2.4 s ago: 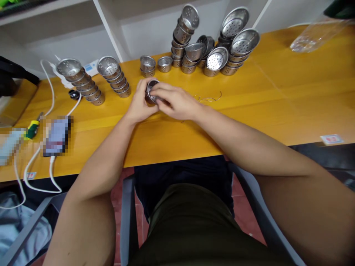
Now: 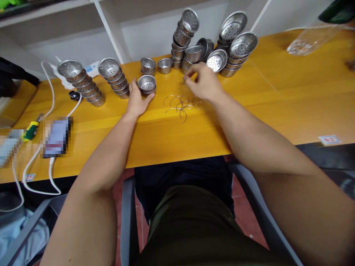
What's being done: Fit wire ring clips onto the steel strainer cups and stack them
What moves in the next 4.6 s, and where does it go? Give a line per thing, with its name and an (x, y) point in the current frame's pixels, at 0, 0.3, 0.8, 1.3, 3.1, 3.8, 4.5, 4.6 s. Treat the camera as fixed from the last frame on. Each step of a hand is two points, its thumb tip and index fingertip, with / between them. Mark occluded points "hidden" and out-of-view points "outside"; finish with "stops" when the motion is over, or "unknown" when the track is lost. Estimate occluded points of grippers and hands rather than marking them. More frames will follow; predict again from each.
steel strainer cup: (217, 61) (216, 59) (194, 55) (159, 91) (144, 74) stops
steel strainer cup: hidden hidden hidden (150, 96) (160, 102) (162, 98) (153, 88) (156, 85)
left hand: (152, 97)/(137, 79) (154, 97)/(137, 76) (170, 99)/(161, 72) (163, 104)/(159, 88) (167, 118)/(161, 95) (171, 116)/(163, 94) (159, 101)/(148, 79) (158, 100)/(151, 79)
right hand: (180, 81)/(184, 81) (201, 74)/(205, 69) (186, 68)/(196, 70) (162, 104)/(169, 102) (144, 87)/(150, 80) (157, 106)/(169, 102) (166, 102)/(165, 86) (158, 102)/(157, 94)

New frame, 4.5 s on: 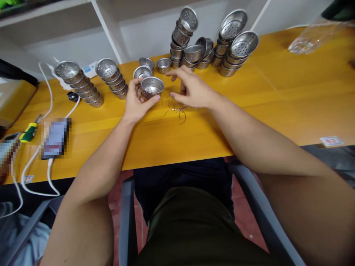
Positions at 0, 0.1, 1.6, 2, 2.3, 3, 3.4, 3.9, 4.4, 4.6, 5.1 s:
steel strainer cup: (152, 88) (155, 85) (141, 73) (141, 73) (141, 73) (141, 73) (141, 73) (141, 73) (141, 73) (141, 73) hidden
steel strainer cup: (244, 45) (244, 45) (244, 45) (246, 41) (256, 33) (162, 94) (167, 93) (161, 87) (162, 89) (177, 57) (138, 64)
steel strainer cup: hidden hidden hidden hidden hidden (154, 102) (158, 103) (155, 100) (155, 101) (157, 99) (153, 95)
left hand: (158, 101)/(148, 79) (157, 101)/(150, 79) (148, 93)/(138, 86) (144, 95)/(139, 100) (149, 95)/(140, 102) (167, 111)/(162, 91) (168, 109)/(164, 95) (163, 100)/(159, 89) (168, 105)/(160, 85) (169, 111)/(159, 91) (164, 108)/(152, 87)
right hand: (165, 103)/(164, 86) (157, 103)/(156, 94) (205, 53)/(202, 43) (230, 62)/(235, 51) (240, 52)/(244, 45) (164, 110)/(170, 104) (169, 97)/(173, 97) (177, 95)/(184, 88) (165, 99)/(167, 97) (174, 71)/(177, 75) (141, 77)/(145, 81)

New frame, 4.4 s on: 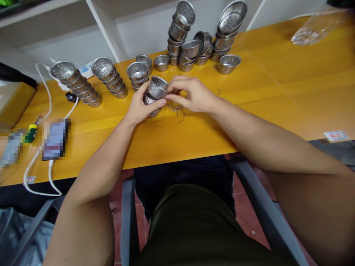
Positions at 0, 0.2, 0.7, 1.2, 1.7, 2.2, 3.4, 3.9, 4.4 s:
steel strainer cup: (158, 88) (172, 54) (134, 63) stops
steel strainer cup: (151, 100) (154, 98) (150, 93) (149, 94) (150, 90) (141, 87) (154, 86) stops
steel strainer cup: (153, 111) hidden hidden hidden hidden (144, 104) (146, 103) (146, 92) (149, 92)
left hand: (166, 104)/(157, 84) (167, 110)/(156, 89) (162, 106)/(149, 85) (161, 113)/(155, 87) (161, 110)/(155, 82) (151, 97)/(143, 80) (156, 105)/(147, 89) (156, 108)/(142, 80) (159, 108)/(148, 79)
right hand: (162, 97)/(164, 95) (170, 68)/(174, 72) (138, 75)/(142, 80) (163, 104)/(163, 105) (153, 106)/(159, 95) (167, 104)/(171, 96) (175, 95)/(172, 95) unknown

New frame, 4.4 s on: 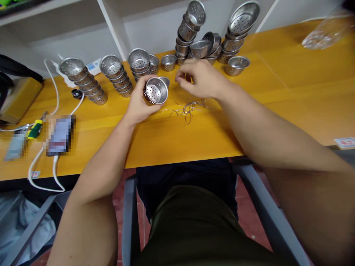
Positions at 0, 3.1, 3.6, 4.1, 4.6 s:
steel strainer cup: (156, 91) (161, 78) stops
nested steel strainer cups: (154, 63) hidden (165, 91) (161, 96) (164, 101)
left hand: (165, 108)/(155, 79) (163, 108)/(161, 103) (171, 113)/(167, 79) (166, 109)/(164, 86) (170, 118)/(170, 93)

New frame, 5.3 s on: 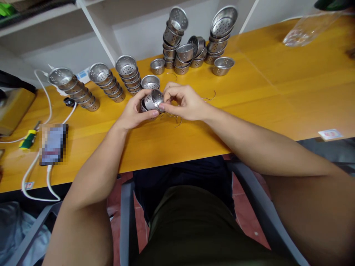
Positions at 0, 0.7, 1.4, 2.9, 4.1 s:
nested steel strainer cups: (153, 101) (142, 101) (144, 98) (143, 98) (143, 91)
left hand: (158, 119)/(156, 95) (149, 102)/(143, 97) (151, 101)/(145, 91) (155, 111)/(145, 88) (150, 104)/(138, 85)
right hand: (155, 114)/(166, 107) (168, 101)/(165, 88) (158, 91)/(151, 80) (154, 110)/(145, 109) (152, 102)/(153, 92)

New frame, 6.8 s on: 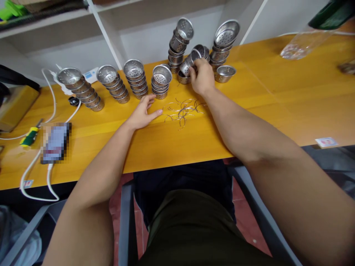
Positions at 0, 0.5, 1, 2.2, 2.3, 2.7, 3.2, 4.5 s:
nested steel strainer cups: (189, 63) (182, 36) (146, 97) (145, 99) (146, 100) (151, 105) (150, 106) (144, 97)
left hand: (161, 113)/(156, 97) (148, 96)/(141, 81) (153, 112)/(148, 89) (150, 98)/(145, 94) (151, 99)/(146, 95) (157, 105)/(151, 102) (158, 105)/(151, 102) (155, 111)/(144, 86)
right hand: (184, 66)/(189, 73) (185, 55)/(177, 42) (148, 112)/(153, 106) (170, 116)/(170, 115) (164, 105)/(167, 103) (155, 92)/(151, 77) (152, 90)/(153, 86) (154, 85)/(160, 84)

